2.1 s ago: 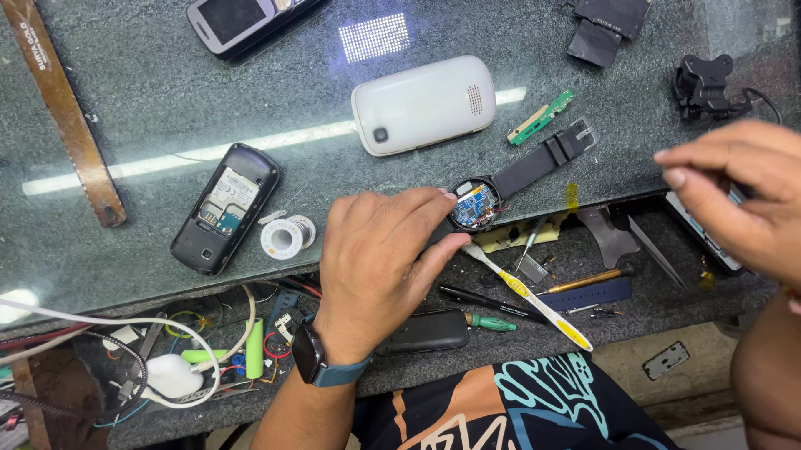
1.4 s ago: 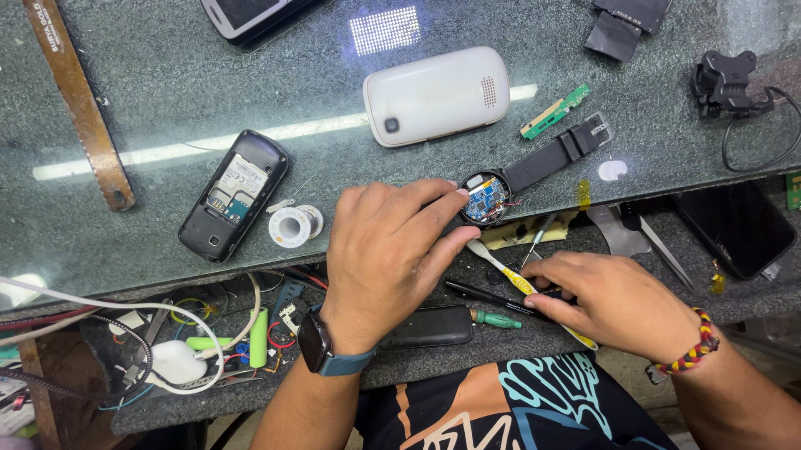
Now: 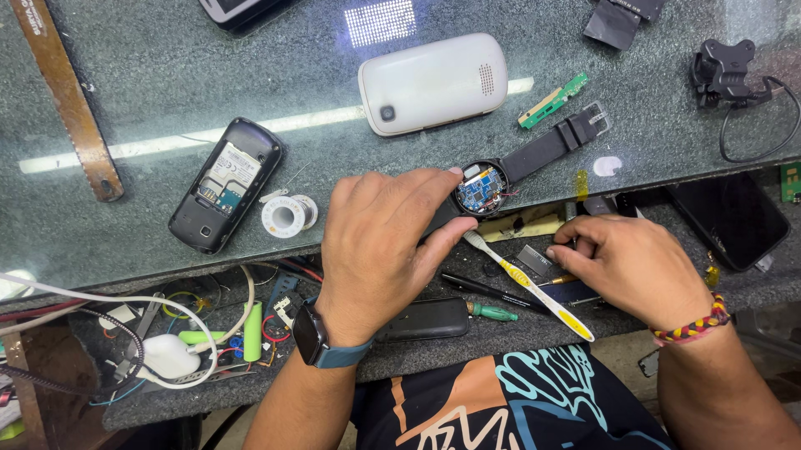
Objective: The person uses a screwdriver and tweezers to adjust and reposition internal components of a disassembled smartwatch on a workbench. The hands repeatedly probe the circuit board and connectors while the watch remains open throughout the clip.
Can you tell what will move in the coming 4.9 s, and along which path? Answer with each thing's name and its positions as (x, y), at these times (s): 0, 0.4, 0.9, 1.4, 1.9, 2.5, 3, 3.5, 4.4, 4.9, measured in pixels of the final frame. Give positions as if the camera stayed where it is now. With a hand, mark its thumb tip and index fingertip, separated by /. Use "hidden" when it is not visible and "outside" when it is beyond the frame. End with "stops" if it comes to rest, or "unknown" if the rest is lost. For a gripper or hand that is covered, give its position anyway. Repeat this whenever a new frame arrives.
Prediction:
silver-blue screwdriver with rubber band: (571, 217) (550, 225) stops
right hand: (550, 255)/(561, 244) (528, 276)/(536, 253) (533, 274)/(533, 257) (513, 202)/(511, 175) (505, 219)/(502, 197) (523, 218)/(523, 201) (570, 271)/(569, 247) (553, 266)/(550, 252) (609, 237)/(631, 229) (562, 255)/(565, 233)

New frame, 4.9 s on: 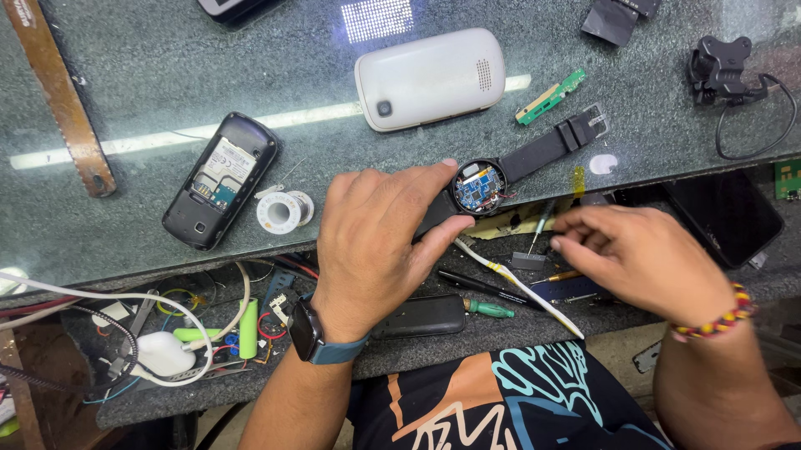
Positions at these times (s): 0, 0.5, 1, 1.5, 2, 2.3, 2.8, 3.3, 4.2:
silver-blue screwdriver with rubber band: (542, 222) (575, 231) (603, 283) (625, 222) (594, 206) (588, 208) (587, 204) (589, 216) (557, 285)
stained yellow cloth: (509, 224) (515, 232) (489, 241) stops
right hand: (557, 249)/(560, 228) (562, 265)/(561, 253) (663, 297)/(620, 266) (598, 274)/(584, 262) (514, 203)/(531, 194) (508, 204)/(521, 196) (509, 203)/(524, 200) (508, 210)/(524, 204) (483, 234)/(499, 236)

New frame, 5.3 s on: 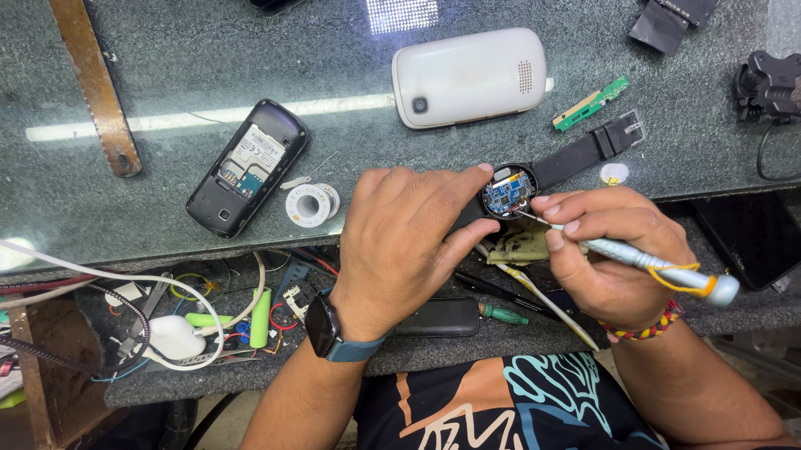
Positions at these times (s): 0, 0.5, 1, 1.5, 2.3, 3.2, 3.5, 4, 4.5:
silver-blue screwdriver with rubber band: (635, 256) (694, 237) (647, 214) (595, 224) (534, 249) (606, 313) (602, 308) (596, 303) (596, 303)
gold screwdriver with black cap: hidden (585, 305) (585, 305) (585, 305) (585, 305) (585, 305) (585, 305) (614, 303) (734, 318)
left hand: (494, 230)/(485, 170) (493, 230)/(482, 170) (493, 234)/(481, 173) (487, 234)/(478, 173) (486, 234)/(478, 169) (486, 233)/(476, 173) (486, 233)/(477, 169) (489, 234)/(479, 183) (490, 237)/(478, 185)
right hand: (552, 229)/(580, 223) (682, 236)/(679, 208) (609, 218)/(692, 161) (565, 224)/(641, 172) (506, 257)/(538, 220) (656, 327)/(633, 310) (617, 311)/(610, 302) (641, 298)/(637, 277) outside/(765, 234)

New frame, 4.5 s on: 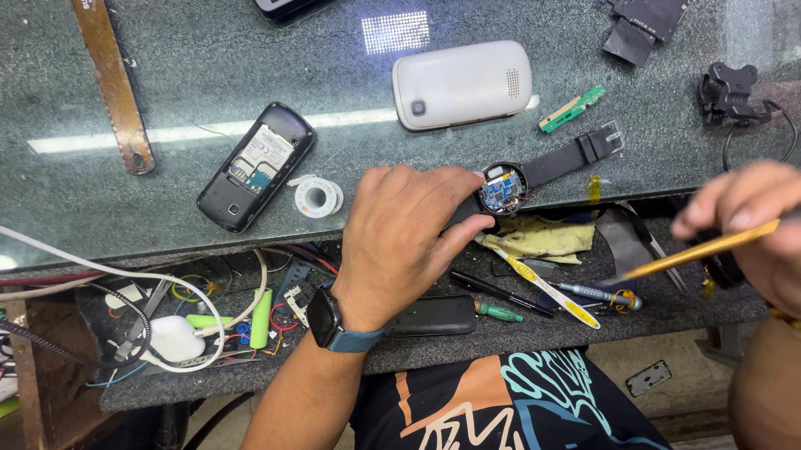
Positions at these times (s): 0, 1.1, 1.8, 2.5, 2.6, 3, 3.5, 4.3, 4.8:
gold screwdriver with black cap: (701, 251) (563, 96) (641, 155) (487, 201) (483, 202) (438, 208) (486, 210) (492, 210) (498, 211)
narrow green circuit board: (572, 109) (549, 121) (602, 93) stops
left hand: (487, 225)/(476, 176) (484, 225)/(474, 175) (482, 225)/(473, 163) (479, 226)/(471, 158) (481, 224)/(471, 156) (479, 224)/(467, 150) (484, 225)/(471, 154) (482, 227)/(472, 162) (483, 226)/(475, 162)
right hand: (764, 222)/(733, 221) (572, 115)/(558, 99) (623, 157)/(625, 152) (517, 210)/(537, 196) (512, 213)/(533, 194) (490, 239)/(509, 210) (566, 265)/(530, 224) (556, 260)/(551, 217) (567, 256)/(524, 203)

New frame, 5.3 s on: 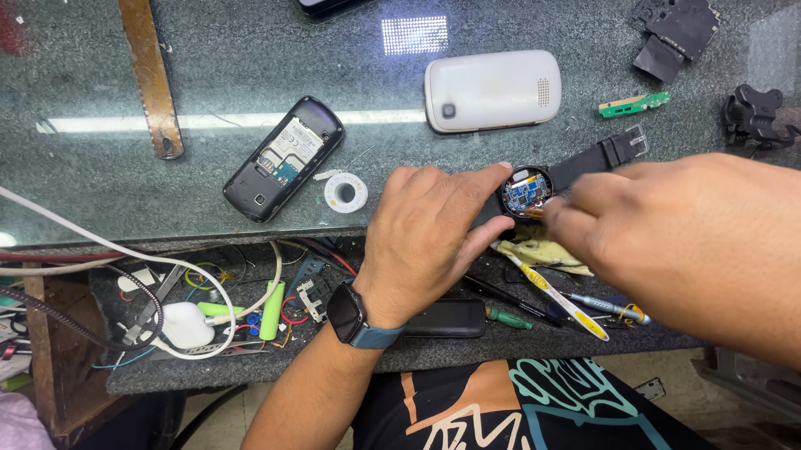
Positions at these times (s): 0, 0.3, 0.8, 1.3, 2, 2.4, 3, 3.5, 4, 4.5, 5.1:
gold screwdriver with black cap: (537, 212) (535, 213) (534, 213) (555, 219) (571, 301) (573, 252) (570, 246) stops
right hand: (602, 252)/(552, 207) (620, 256)/(547, 207) (588, 259)/(546, 211) (629, 260)/(571, 224) (597, 309)/(581, 287) (602, 273)/(604, 253) (572, 283)/(578, 263) (520, 234)/(526, 214) (522, 232)/(526, 214) (526, 227)/(525, 203) (524, 231)/(527, 215)

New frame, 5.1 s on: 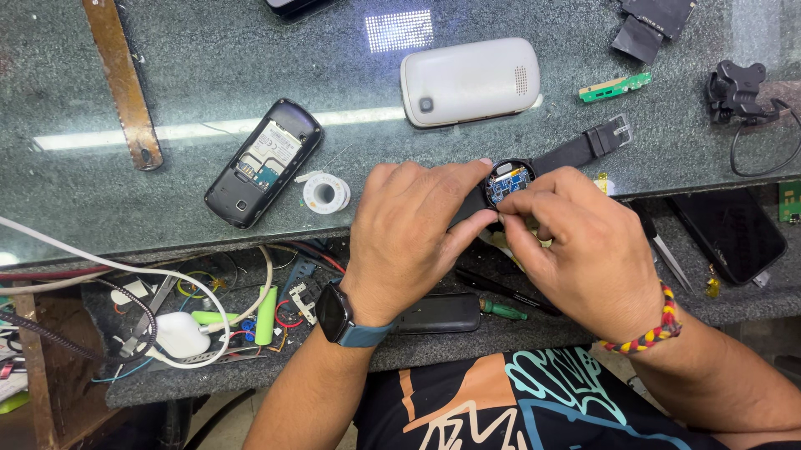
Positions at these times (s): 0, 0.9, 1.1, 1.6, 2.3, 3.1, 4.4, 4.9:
black smartwatch with open case: (509, 185) (511, 182) (509, 181) (509, 181) (509, 181) (509, 181) (524, 164) (514, 170)
metal tweezers: (663, 252) hidden hidden hidden (663, 245) (719, 252) (687, 154) (653, 130)
left hand: (490, 221)/(486, 164) (499, 223)/(490, 164) (497, 242)/(486, 176) (451, 330)/(441, 304) (410, 305)/(406, 281) (480, 243)/(470, 202) (490, 195)/(514, 156) (478, 187)/(506, 160)
right hand: (507, 222)/(508, 205) (587, 252)/(589, 241) (580, 259)/(584, 249) (606, 241)/(614, 236) (672, 273)/(683, 248) (666, 257)/(685, 248) (618, 141)/(622, 133) (564, 157)/(567, 138)

